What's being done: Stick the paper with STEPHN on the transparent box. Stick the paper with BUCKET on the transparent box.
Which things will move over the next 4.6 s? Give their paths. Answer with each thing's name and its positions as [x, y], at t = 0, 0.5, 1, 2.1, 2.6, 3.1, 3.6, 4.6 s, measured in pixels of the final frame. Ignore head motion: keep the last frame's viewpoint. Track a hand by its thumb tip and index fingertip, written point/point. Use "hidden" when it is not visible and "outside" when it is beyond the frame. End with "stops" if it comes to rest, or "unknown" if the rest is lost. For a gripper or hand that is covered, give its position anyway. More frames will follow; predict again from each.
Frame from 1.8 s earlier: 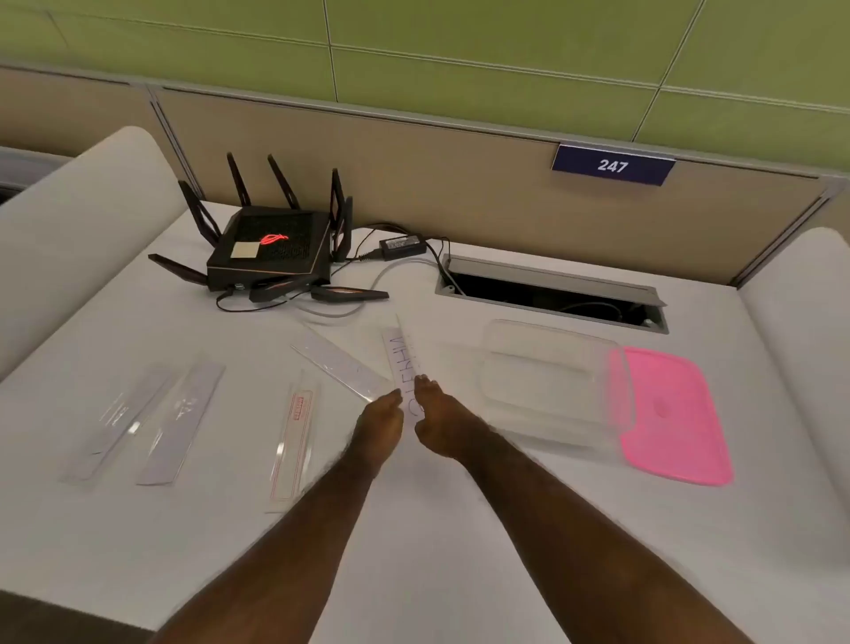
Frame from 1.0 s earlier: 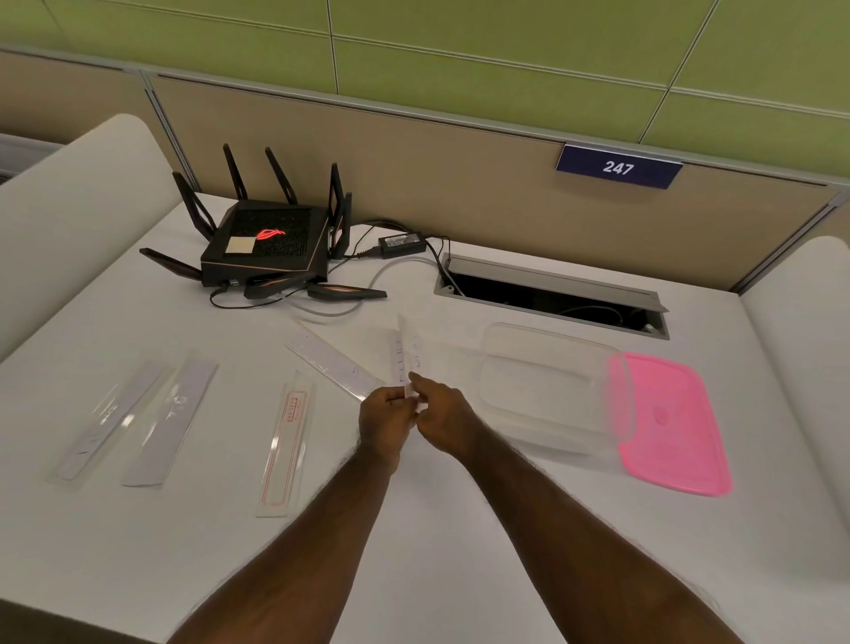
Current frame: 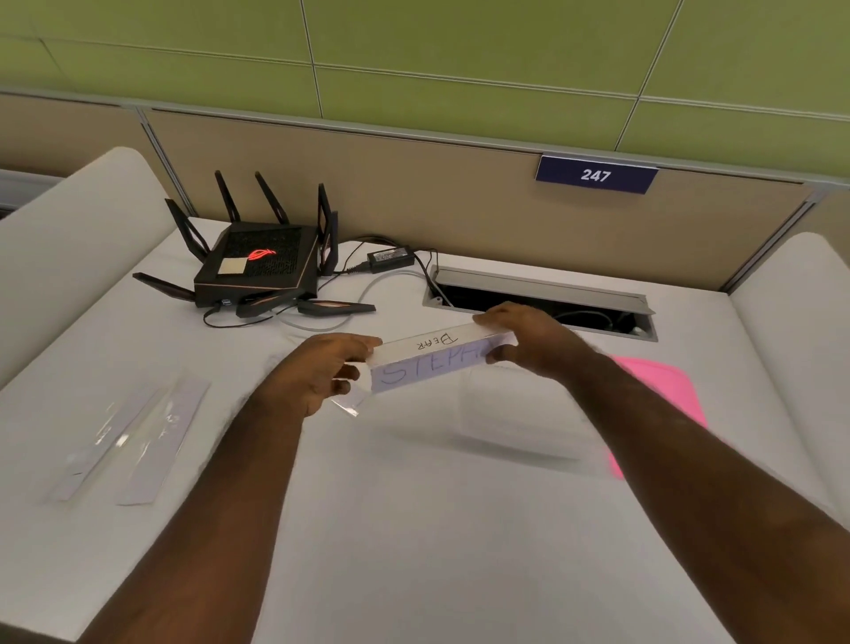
clear name plate with STEPHN paper: [436, 359] [549, 367] [535, 402] [523, 417] stops
clear name plate with SOCKET/BUCKET paper: [325, 377] [325, 377] [325, 377] [325, 377] [325, 377] [325, 377] [311, 370] [364, 370]
left hand: [367, 352]/[380, 347] [491, 362]/[482, 344] [489, 394]/[477, 371] [497, 362]/[492, 354] [350, 356]/[339, 325] [305, 375]/[299, 366] [344, 374]/[341, 386] [326, 370]/[349, 374]
right hand: [488, 358]/[478, 317] [591, 386]/[592, 366] [574, 420]/[587, 394] [549, 381]/[563, 363] [444, 347]/[448, 320] [360, 403]/[367, 378] [359, 389]/[362, 387] [408, 361]/[382, 320]

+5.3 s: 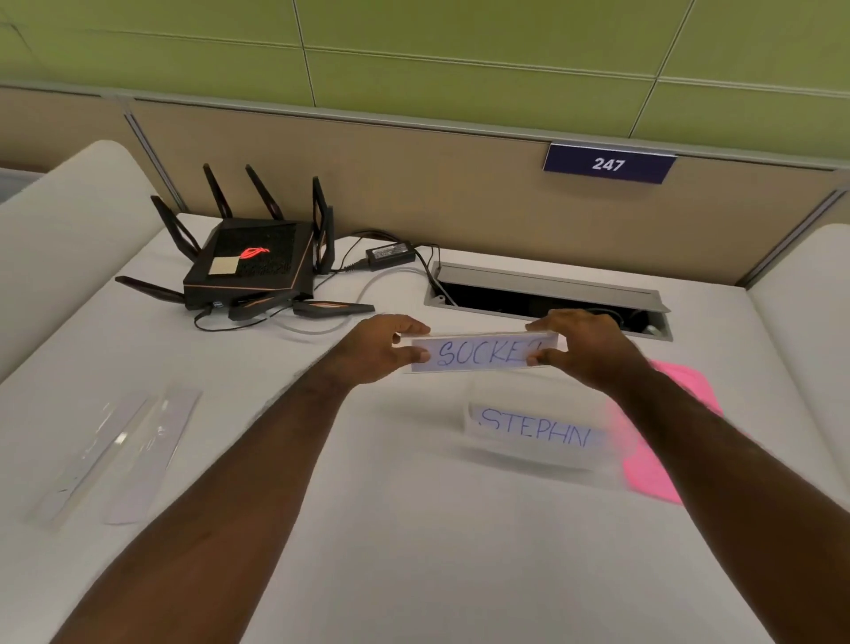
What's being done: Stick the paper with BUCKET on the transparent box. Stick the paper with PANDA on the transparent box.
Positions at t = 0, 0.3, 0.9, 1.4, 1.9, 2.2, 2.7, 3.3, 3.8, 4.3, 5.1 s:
clear name plate with SOCKET/BUCKET paper: [483, 352] [537, 358] [551, 388] [550, 393] [536, 394] stops
clear name plate with PANDA paper: [280, 457] [280, 457] [280, 457] [280, 457] [280, 457] [280, 457] [280, 457] [270, 458] [314, 433] [403, 385] [549, 399]
left hand: [426, 355]/[425, 329] [484, 347]/[481, 326] [502, 372]/[493, 356] [491, 370]/[487, 365] [491, 353]/[487, 339] [412, 374]/[400, 345] [297, 468]/[256, 430] [265, 501]/[260, 490] [282, 455]/[294, 441] [361, 414]/[354, 375] [504, 391]/[497, 367]
right hand: [527, 360]/[527, 329] [579, 372]/[585, 343] [590, 401]/[603, 380] [594, 396]/[604, 386] [569, 363]/[578, 353] [497, 346]/[498, 320] [331, 447]/[320, 402] [304, 477]/[280, 430] [364, 399]/[330, 360] [452, 376]/[443, 344] [593, 413]/[605, 390]

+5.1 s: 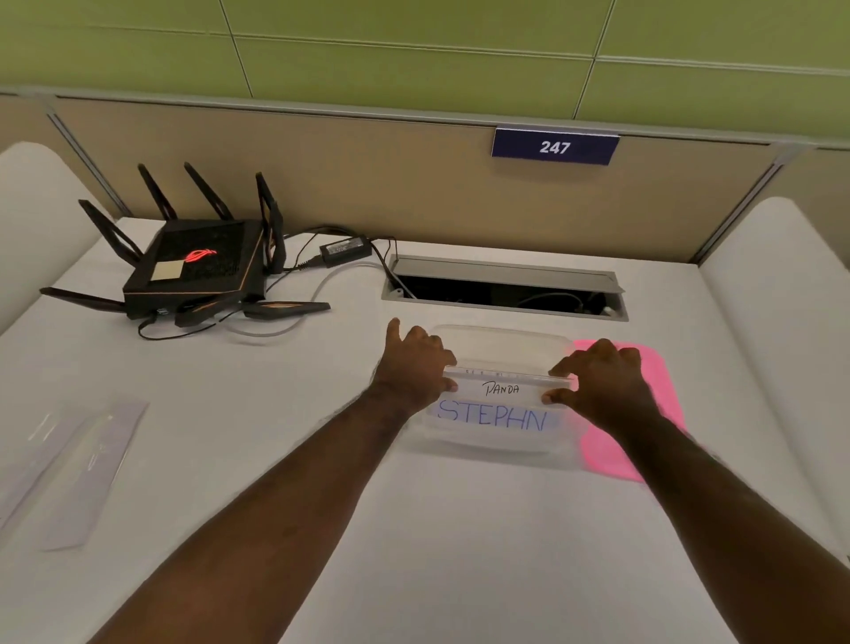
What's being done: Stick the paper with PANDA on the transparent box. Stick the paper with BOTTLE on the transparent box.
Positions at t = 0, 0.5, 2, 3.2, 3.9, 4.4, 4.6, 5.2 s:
clear name plate with PANDA paper: [502, 388] [499, 412] stops
clear name plate with BOTTLE paper: [94, 474] [94, 474] [94, 474] [179, 424] [396, 353] [494, 350] [504, 357] [499, 382]
left hand: [457, 382]/[451, 358] [450, 408]/[441, 393] [141, 484]/[79, 456] [120, 440]/[137, 434] [335, 367]/[336, 336] [438, 346]/[434, 324] [452, 351]/[448, 328] [434, 362]/[435, 361]
right hand: [546, 399]/[558, 375] [543, 413]/[554, 390] [212, 439]/[196, 392] [248, 393]/[197, 358] [443, 353]/[436, 325] [535, 359]/[546, 335] [545, 367]/[559, 345] [539, 377]/[547, 364]

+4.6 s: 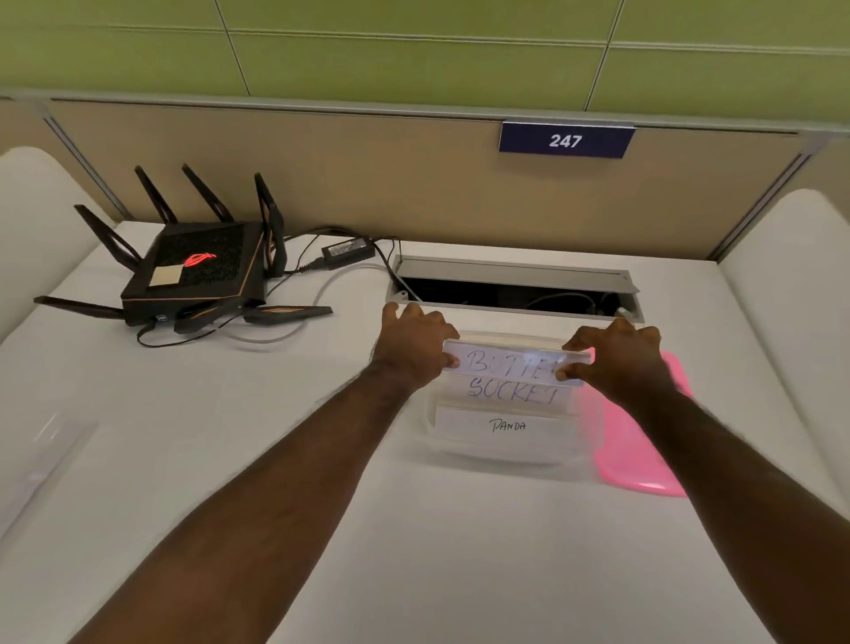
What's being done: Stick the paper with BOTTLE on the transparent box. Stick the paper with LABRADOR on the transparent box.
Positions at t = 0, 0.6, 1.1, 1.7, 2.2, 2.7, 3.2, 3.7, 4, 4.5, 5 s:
clear name plate with BOTTLE paper: [513, 364] [508, 389] [507, 386] [507, 386] [507, 386] [507, 386] [507, 386] [507, 386] [507, 386] [507, 386] hidden
clear name plate with LABRADOR paper: [37, 475] [37, 475] [37, 475] [37, 475] [37, 475] [17, 498] [95, 465] [240, 409] [329, 379] [474, 365] [515, 378]
left hand: [458, 358]/[453, 334] [439, 369]/[440, 368] [393, 343]/[397, 324] [206, 442]/[160, 416] [57, 525]/outside outside [34, 490]/[49, 484] [160, 427]/[175, 406] [272, 399]/[269, 359] [419, 363]/[419, 339] [471, 376]/[462, 358]
right hand: [556, 374]/[572, 351] [551, 384]/[559, 369] [522, 324]/[524, 325] [302, 377]/[302, 337] [152, 463]/[143, 414] [60, 516]/[30, 468] [183, 423]/[121, 396] [300, 393]/[278, 349] [383, 369]/[378, 335] [522, 371]/[525, 344] [560, 385]/[571, 361]

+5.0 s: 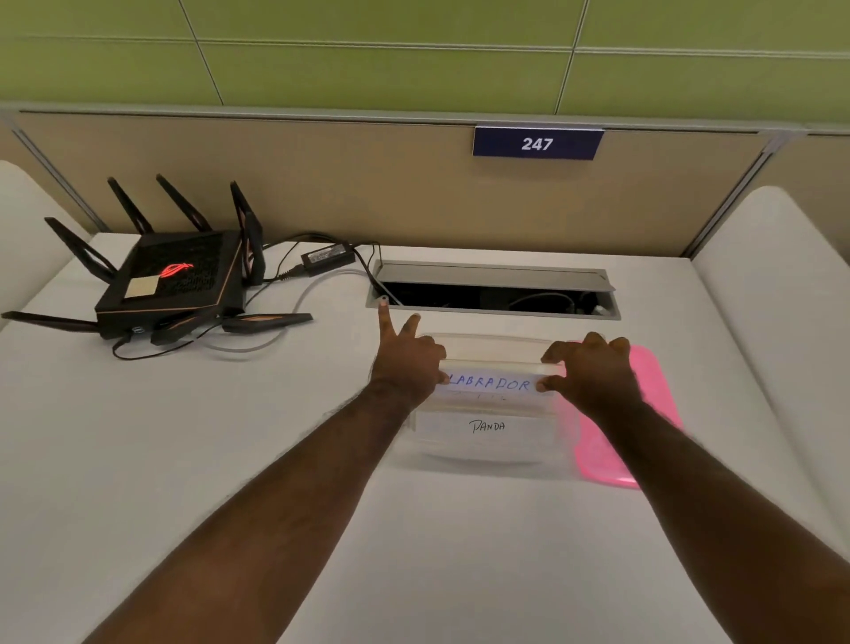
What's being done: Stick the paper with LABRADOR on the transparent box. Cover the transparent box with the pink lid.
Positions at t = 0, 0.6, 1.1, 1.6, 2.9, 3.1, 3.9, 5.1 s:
pink plastic lid: [624, 422] [624, 422] [624, 422] [621, 412] [494, 380] [486, 382] [490, 385] [491, 387]
left hand: [449, 378]/[440, 361] [459, 373]/[445, 356] [610, 431]/[597, 401] [601, 492]/[591, 494] [410, 387]/[417, 392] [403, 392]/[405, 386] [411, 390]/[407, 385] [418, 414]/[415, 413]
right hand: [537, 384]/[548, 360] [533, 371]/[542, 351] [657, 393]/[673, 381] [692, 454]/[697, 454] [559, 373]/[579, 363] [547, 369]/[574, 360] [559, 382]/[573, 367] [567, 421]/[568, 418]

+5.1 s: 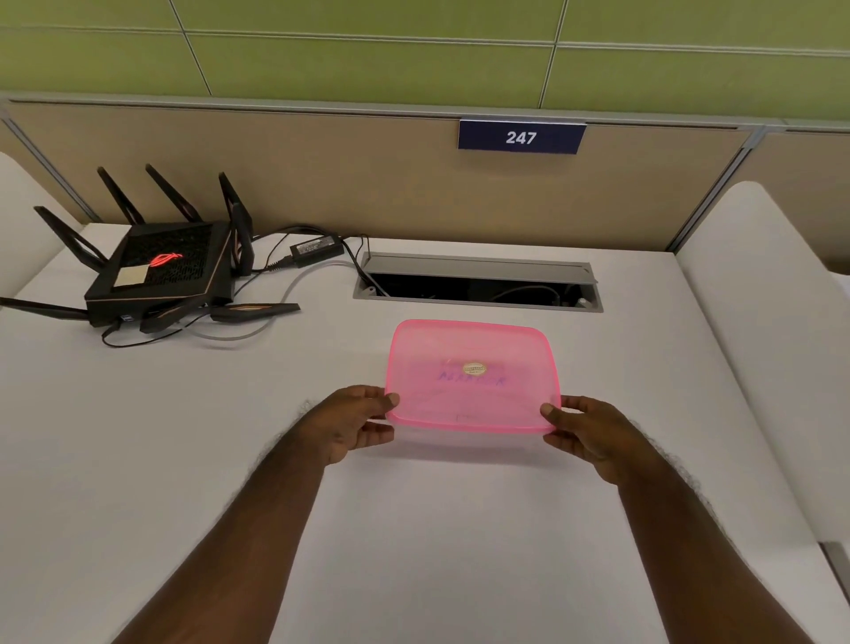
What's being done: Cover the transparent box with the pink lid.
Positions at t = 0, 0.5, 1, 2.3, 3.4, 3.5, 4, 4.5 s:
left hand: [397, 399]/[396, 399] [390, 405]/[393, 410] [407, 316]/[405, 336] [401, 322]/[400, 338] [392, 323]/[396, 341] [391, 342]/[393, 358] [397, 406]/[391, 417] [396, 412]/[392, 419]
right hand: [543, 407]/[545, 405] [539, 405]/[539, 411] [543, 323]/[537, 341] [437, 313]/[465, 341] [420, 313]/[434, 322] [462, 315]/[474, 308] [548, 412]/[547, 422] [546, 412]/[544, 422]

